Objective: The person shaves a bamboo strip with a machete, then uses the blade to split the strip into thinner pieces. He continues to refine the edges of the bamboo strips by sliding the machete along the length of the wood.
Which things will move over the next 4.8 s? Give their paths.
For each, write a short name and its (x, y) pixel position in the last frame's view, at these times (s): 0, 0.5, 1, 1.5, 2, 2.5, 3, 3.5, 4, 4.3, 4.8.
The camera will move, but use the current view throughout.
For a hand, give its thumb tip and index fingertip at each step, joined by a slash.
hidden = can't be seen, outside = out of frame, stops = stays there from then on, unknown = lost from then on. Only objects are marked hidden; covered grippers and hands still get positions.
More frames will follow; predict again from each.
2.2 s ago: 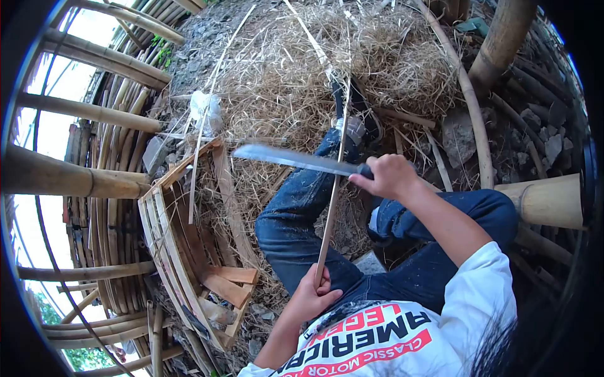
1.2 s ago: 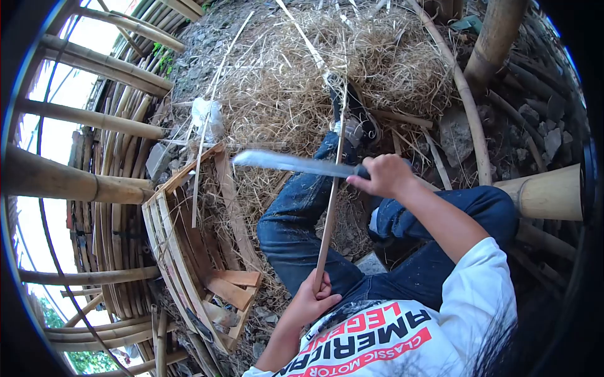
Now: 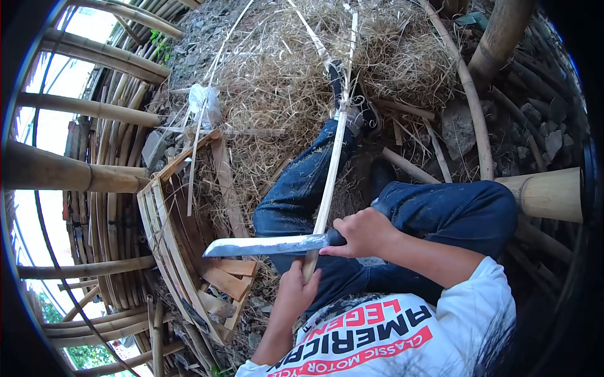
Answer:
machete with dark handle: (291, 244) (313, 179) (315, 186) (314, 230) (318, 228) (303, 222) (329, 190) (322, 219) (308, 235) (319, 215) (319, 218)
long pale bamboo strip: (337, 151) (341, 153) (337, 157) (335, 160) (331, 166) (321, 164) (323, 168) (321, 165) (320, 167) stops
left hand: (319, 269)/(307, 262) (323, 272)/(312, 269) (320, 273)/(312, 268) (319, 274)/(313, 266) (308, 283)/(302, 277) (305, 283)/(296, 277) (310, 283)/(298, 277) (311, 275)/(299, 268) (310, 272)/(298, 266) (308, 275)/(295, 269) (307, 283)/(294, 277)
right hand: (324, 251)/(351, 231) (348, 194)/(375, 188) (353, 200)/(379, 192) (357, 238)/(383, 224) (359, 235)/(385, 217) (342, 242)/(371, 232) (372, 212)/(399, 206) (363, 231)/(389, 216) (347, 252)/(378, 235) (358, 234)/(387, 222) (358, 231)/(387, 214)

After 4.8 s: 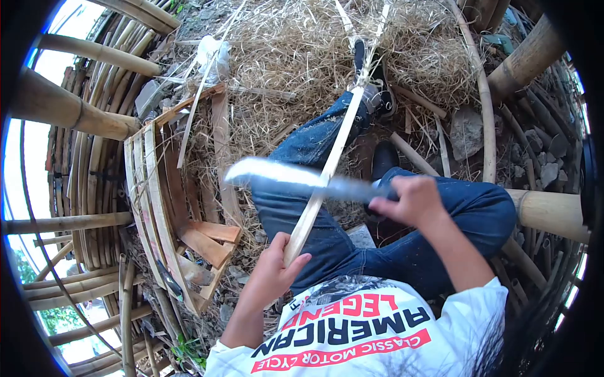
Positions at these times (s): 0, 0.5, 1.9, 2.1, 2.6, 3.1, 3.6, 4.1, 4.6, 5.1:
machete with dark handle: (330, 186) (339, 161) (335, 139) (365, 101) (366, 96) (309, 167) (300, 198) (309, 193) (335, 157) (319, 186)
long pale bamboo strip: (343, 135) (343, 131) (349, 128) (352, 128) (355, 131) (360, 112) (359, 113) (352, 120) (347, 124) (340, 122)
left hand: (310, 254)/(295, 246) (313, 251)/(298, 241) (307, 261)/(298, 248) (310, 263)/(301, 253) (308, 269)/(302, 254) (318, 236)/(315, 231) (328, 244)/(321, 240) (333, 241)/(323, 230) (328, 246)/(318, 234) (319, 245)/(312, 228)
right hand: (371, 204)/(399, 193) (377, 185)/(406, 181) (379, 151)/(405, 146) (397, 124)/(420, 132) (395, 121)/(417, 127) (346, 180)/(370, 166) (355, 207)/(367, 191) (369, 197)/(376, 189) (387, 187)/(395, 179) (377, 213)/(383, 207)

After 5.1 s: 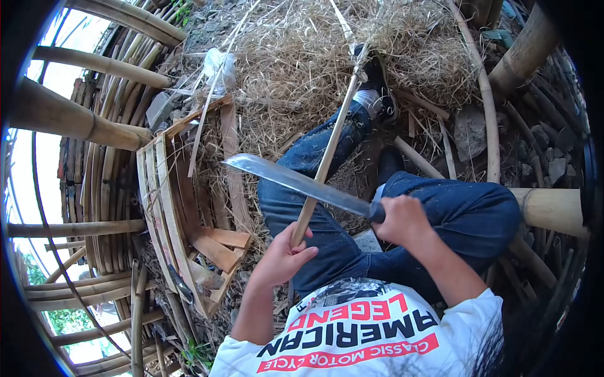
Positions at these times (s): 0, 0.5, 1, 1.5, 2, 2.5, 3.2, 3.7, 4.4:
machete with dark handle: (321, 192) (311, 212) (305, 220) (301, 221) (326, 171) (329, 151) (324, 157) (332, 153) (309, 187)
long pale bamboo strip: (338, 130) (340, 133) (350, 131) (351, 130) (345, 135) (343, 133) (344, 129) (348, 129) (350, 133)
left hand: (320, 248)/(313, 232) (309, 232)/(315, 237) (325, 238)/(328, 241) (323, 240)/(327, 240) (317, 241)/(322, 240) (315, 237)/(322, 232) (315, 216)/(315, 229) (323, 215)/(326, 225) (328, 222)/(331, 228)
right hand: (378, 217)/(385, 211) (354, 233)/(376, 224) (346, 239)/(376, 227) (343, 229)/(374, 218) (360, 192)/(387, 192) (358, 175)/(384, 178) (355, 185)/(383, 183) (360, 182)/(386, 180) (344, 204)/(372, 188)

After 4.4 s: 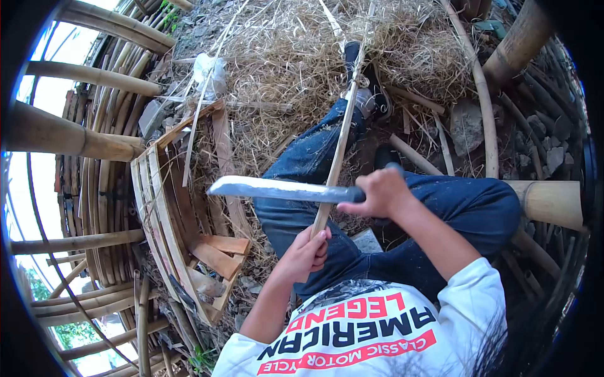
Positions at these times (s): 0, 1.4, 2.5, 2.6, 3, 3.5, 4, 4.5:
machete with dark handle: (304, 192) (333, 143) (340, 120) (314, 152) (352, 101) (352, 90) (327, 138) (328, 138)
long pale bamboo strip: (343, 135) (347, 130) (347, 136) (352, 129) (349, 133) (352, 133) (353, 126) (354, 128)
left hand: (325, 228)/(329, 234) (333, 222)/(335, 225) (336, 218)/(338, 220) (340, 212)/(343, 215) (334, 224)/(336, 227) (335, 227)/(338, 231) (326, 203)/(333, 225) (326, 206)/(339, 223)
right hand: (341, 208)/(369, 190) (356, 169)/(386, 160) (363, 146)/(392, 140) (343, 174)/(372, 161) (374, 123)/(401, 122) (373, 107)/(401, 111) (352, 155)/(387, 145) (354, 158)/(386, 152)

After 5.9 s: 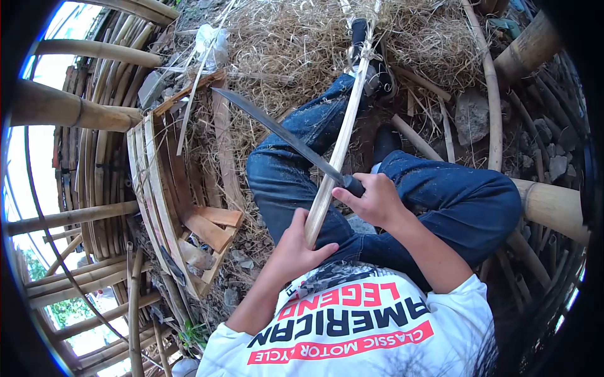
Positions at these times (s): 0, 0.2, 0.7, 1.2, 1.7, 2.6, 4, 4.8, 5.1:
machete with dark handle: (302, 149) (297, 163) (292, 219) (296, 227) (302, 223) (300, 182) (294, 217) (298, 216) (312, 200)
long pale bamboo strip: (348, 123) (350, 125) (353, 127) (352, 134) (351, 136) (342, 140) (335, 145) (346, 147) (346, 146)
left hand: (333, 240)/(307, 207) (332, 250)/(330, 222) (333, 252)/(329, 226) (337, 250)/(333, 239) (333, 249)/(334, 234) (327, 250)/(322, 237) (318, 248)/(328, 238) (325, 247)/(322, 222) (326, 245)/(316, 224)
right hand: (332, 193)/(352, 192) (335, 214)/(354, 208) (336, 252)/(366, 241) (343, 244)/(376, 230) (345, 240)/(379, 223) (340, 216)/(374, 210) (331, 238)/(367, 224) (337, 238)/(372, 225) (350, 218)/(387, 206)

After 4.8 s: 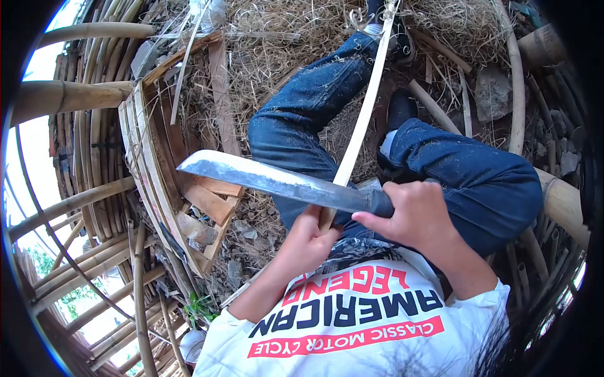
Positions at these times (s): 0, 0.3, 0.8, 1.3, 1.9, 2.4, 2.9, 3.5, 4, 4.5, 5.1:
machete with dark handle: (310, 190) (326, 172) (387, 73) (345, 114) (342, 115) (341, 113) (349, 130) (375, 59) (363, 48) (376, 45) (363, 59)
long pale bamboo strip: (366, 111) (367, 110) (365, 115) (363, 104) (365, 96) (368, 87) (373, 80) (366, 70) (364, 62) (374, 58) (368, 47)
left hand: (340, 227)/(336, 197) (342, 225)/(330, 200) (339, 232)/(324, 222) (335, 196)/(318, 206) (338, 191)/(317, 204) (331, 188)/(325, 201) (331, 191)/(333, 209) (324, 199)/(313, 209) (312, 190)/(294, 192) (318, 184)/(299, 190) (303, 177)/(290, 185)
right hand: (355, 218)/(394, 203) (371, 195)/(411, 182) (412, 112)/(436, 131) (377, 151)/(400, 166) (376, 150)/(400, 167) (376, 151)/(400, 168) (383, 150)/(417, 148) (404, 89)/(434, 96) (392, 74)/(422, 80) (394, 67)/(421, 76) (380, 89)/(412, 93)

